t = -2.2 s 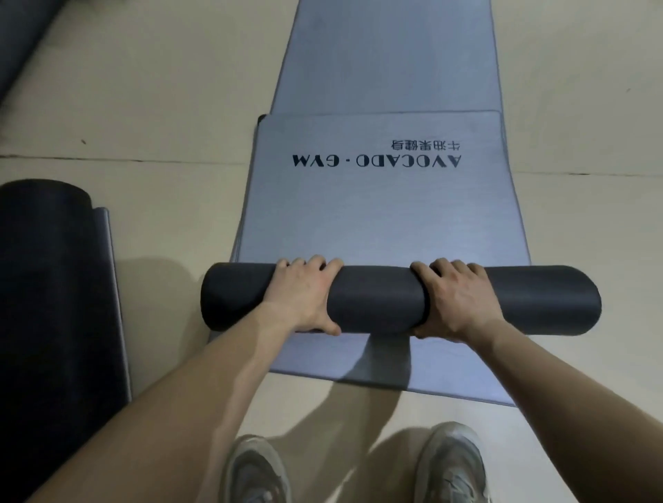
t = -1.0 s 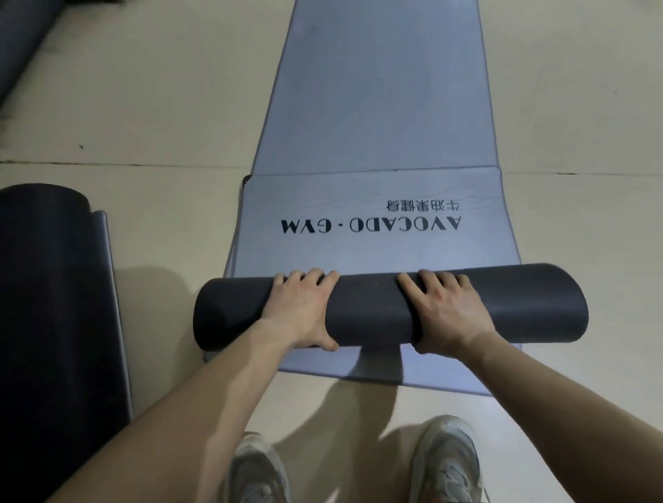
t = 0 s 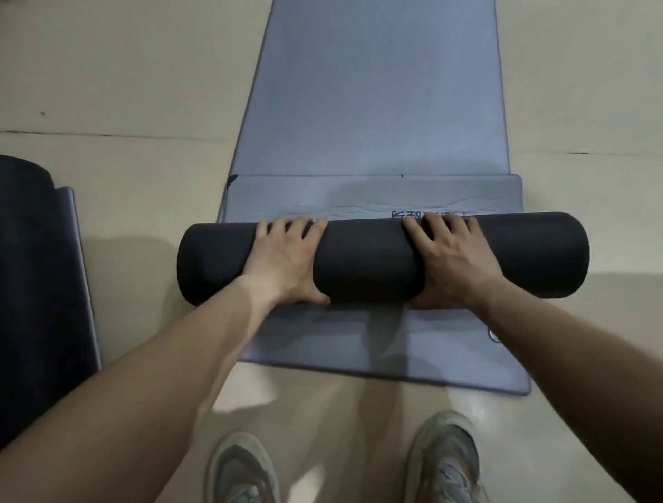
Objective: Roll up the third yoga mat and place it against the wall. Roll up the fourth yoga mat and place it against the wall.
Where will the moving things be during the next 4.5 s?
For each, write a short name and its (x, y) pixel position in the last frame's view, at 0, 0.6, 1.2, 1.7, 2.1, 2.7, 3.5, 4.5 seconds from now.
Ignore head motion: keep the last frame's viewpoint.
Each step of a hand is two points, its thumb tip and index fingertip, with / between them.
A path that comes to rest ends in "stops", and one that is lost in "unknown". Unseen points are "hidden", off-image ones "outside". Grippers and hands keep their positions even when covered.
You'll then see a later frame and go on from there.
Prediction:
black and grey-blue yoga mat: (381, 258) (389, 323) (360, 273) (124, 310) (58, 315) (94, 283) stops
black and grey-blue yoga mat: (378, 88) (378, 88) (378, 88) (378, 88) (378, 88) (378, 88) (385, 122) (389, 209)
left hand: (332, 303)/(320, 219) (329, 331)/(313, 266) (284, 282)/(224, 245) (128, 290)/(82, 273) (59, 312)/(27, 290) (319, 361)/(339, 326) (313, 320)/(306, 326) (331, 346)/(322, 295)
right hand: (403, 304)/(410, 217) (415, 373)/(404, 271) (369, 312)/(379, 238) (114, 313)/(168, 275) (82, 337)/(119, 286) (421, 371)/(417, 332) (442, 326)/(442, 327) (420, 333)/(437, 303)

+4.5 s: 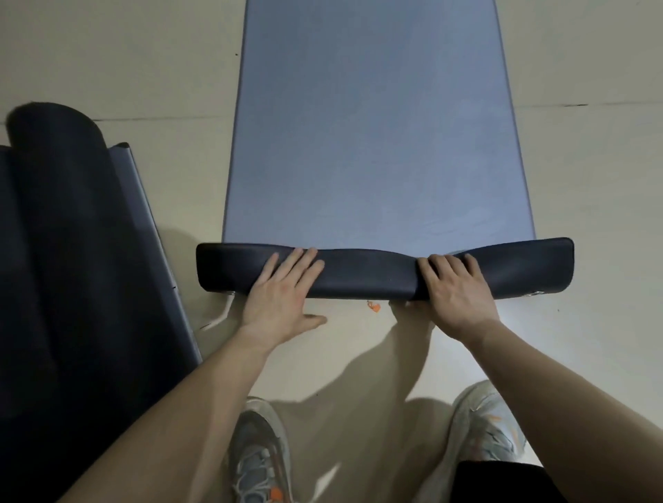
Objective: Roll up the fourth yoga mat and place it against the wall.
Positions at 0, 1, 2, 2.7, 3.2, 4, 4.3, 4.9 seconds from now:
black and grey-blue yoga mat: (378, 176) (381, 219) (382, 216) (382, 248) (381, 219) (380, 258) (380, 247) (388, 204)
left hand: (324, 312)/(314, 264) (347, 269)/(321, 241) (321, 216)/(318, 204) (335, 311)/(333, 256) (344, 251)/(327, 197) (328, 304)/(329, 242) (330, 296)/(314, 215) (325, 228)/(309, 157)
right hand: (411, 295)/(428, 266) (412, 286)/(413, 232) (409, 289)/(422, 219) (420, 322)/(423, 249) (410, 277)/(414, 198) (418, 346)/(426, 249) (413, 295)/(415, 221) (411, 229)/(420, 160)

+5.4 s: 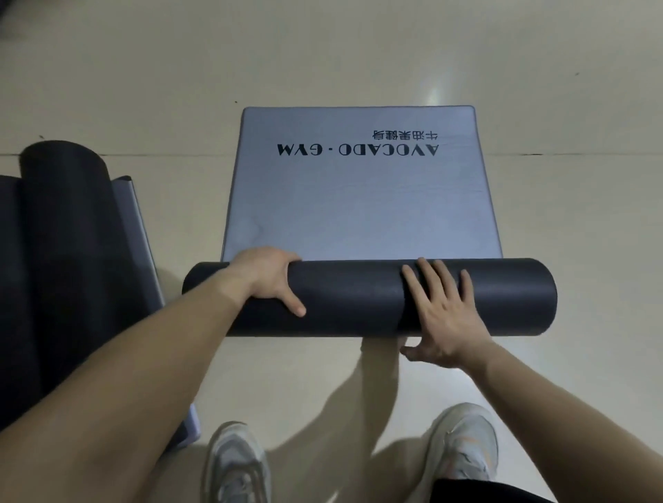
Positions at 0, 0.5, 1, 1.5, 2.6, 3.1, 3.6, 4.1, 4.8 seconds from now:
black and grey-blue yoga mat: (370, 285) (368, 248) (367, 303) (359, 260) (368, 279) (365, 228) stops
left hand: (311, 321)/(303, 270) (314, 289)/(305, 223) (309, 339)/(299, 276) (315, 276)/(304, 221) (327, 318)/(298, 239) (337, 244)/(324, 185) (268, 211)/(219, 194) (246, 203)/(203, 221) (245, 208)/(207, 217)
right hand: (397, 356)/(409, 266) (391, 297)/(395, 226) (391, 345)/(383, 285) (388, 317)/(396, 226) (393, 322)/(402, 240) (388, 252)/(386, 189) (454, 224)/(504, 200) (474, 221)/(529, 231) (473, 221)/(527, 231)

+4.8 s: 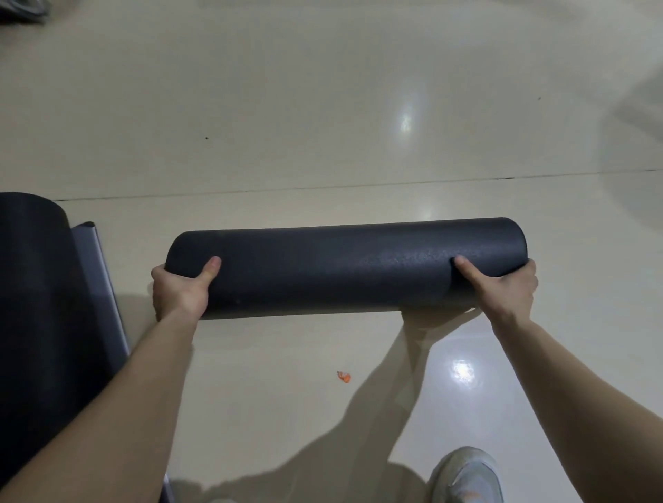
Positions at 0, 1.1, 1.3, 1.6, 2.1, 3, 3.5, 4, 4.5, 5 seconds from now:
black and grey-blue yoga mat: (347, 268) (314, 280) (289, 321) (249, 359) (237, 365) (306, 353) (541, 129) hidden hidden hidden
left hand: (216, 256)/(176, 267) (221, 277)/(148, 304) (279, 287)/(222, 316) (253, 321)/(215, 330) (236, 331)/(223, 351) (304, 276)/(269, 271) (508, 122)/(450, 127) unknown
right hand: (455, 257)/(509, 261) (345, 305)/(346, 249) (304, 341)/(330, 293) (267, 371)/(302, 336) (268, 372)/(279, 362) (315, 305)/(327, 312) (532, 129)/(503, 158) unknown

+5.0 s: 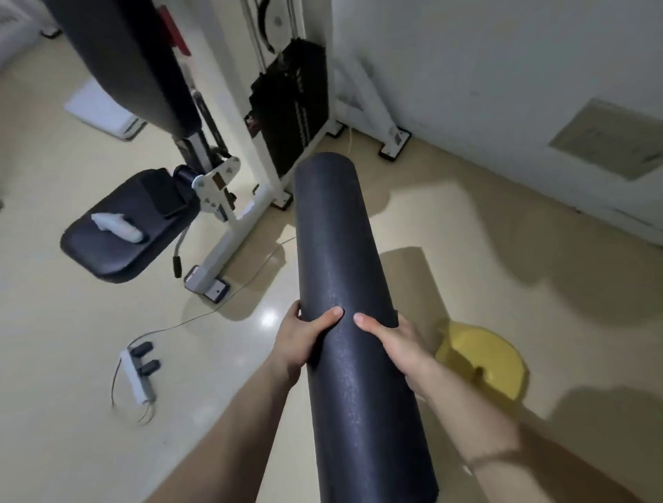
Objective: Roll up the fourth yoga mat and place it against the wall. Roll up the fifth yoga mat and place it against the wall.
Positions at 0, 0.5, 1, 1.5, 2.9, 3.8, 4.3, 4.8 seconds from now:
black and grey-blue yoga mat: (350, 322) (425, 200) (408, 186) (395, 179) stops
left hand: (343, 312)/(324, 302) (428, 184)/(411, 184) (410, 174)/(398, 174) (391, 177)/(383, 175) (564, 400)/(562, 365) outside outside outside
right hand: (354, 318)/(361, 311) (432, 189)/(436, 194) (409, 180)/(413, 187) (391, 177)/(396, 189) outside outside outside outside

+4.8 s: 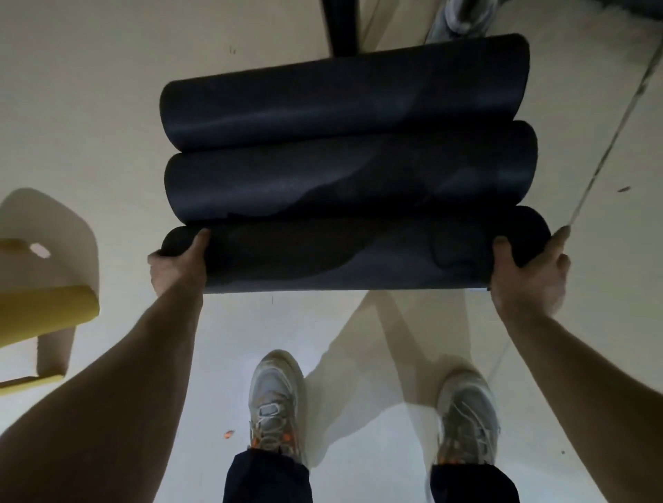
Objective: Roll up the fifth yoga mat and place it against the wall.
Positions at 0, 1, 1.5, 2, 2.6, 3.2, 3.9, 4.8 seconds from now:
black and grey-blue yoga mat: (354, 253) (352, 285) (350, 288) (215, 414) hidden outside outside outside
left hand: (204, 229)/(172, 252) (333, 311)/(303, 265) (323, 298)/(305, 263) (147, 466)/(179, 403) unknown
right hand: (500, 239)/(568, 230) (366, 275)/(394, 289) (352, 301)/(374, 315) (162, 448)/(260, 384) unknown

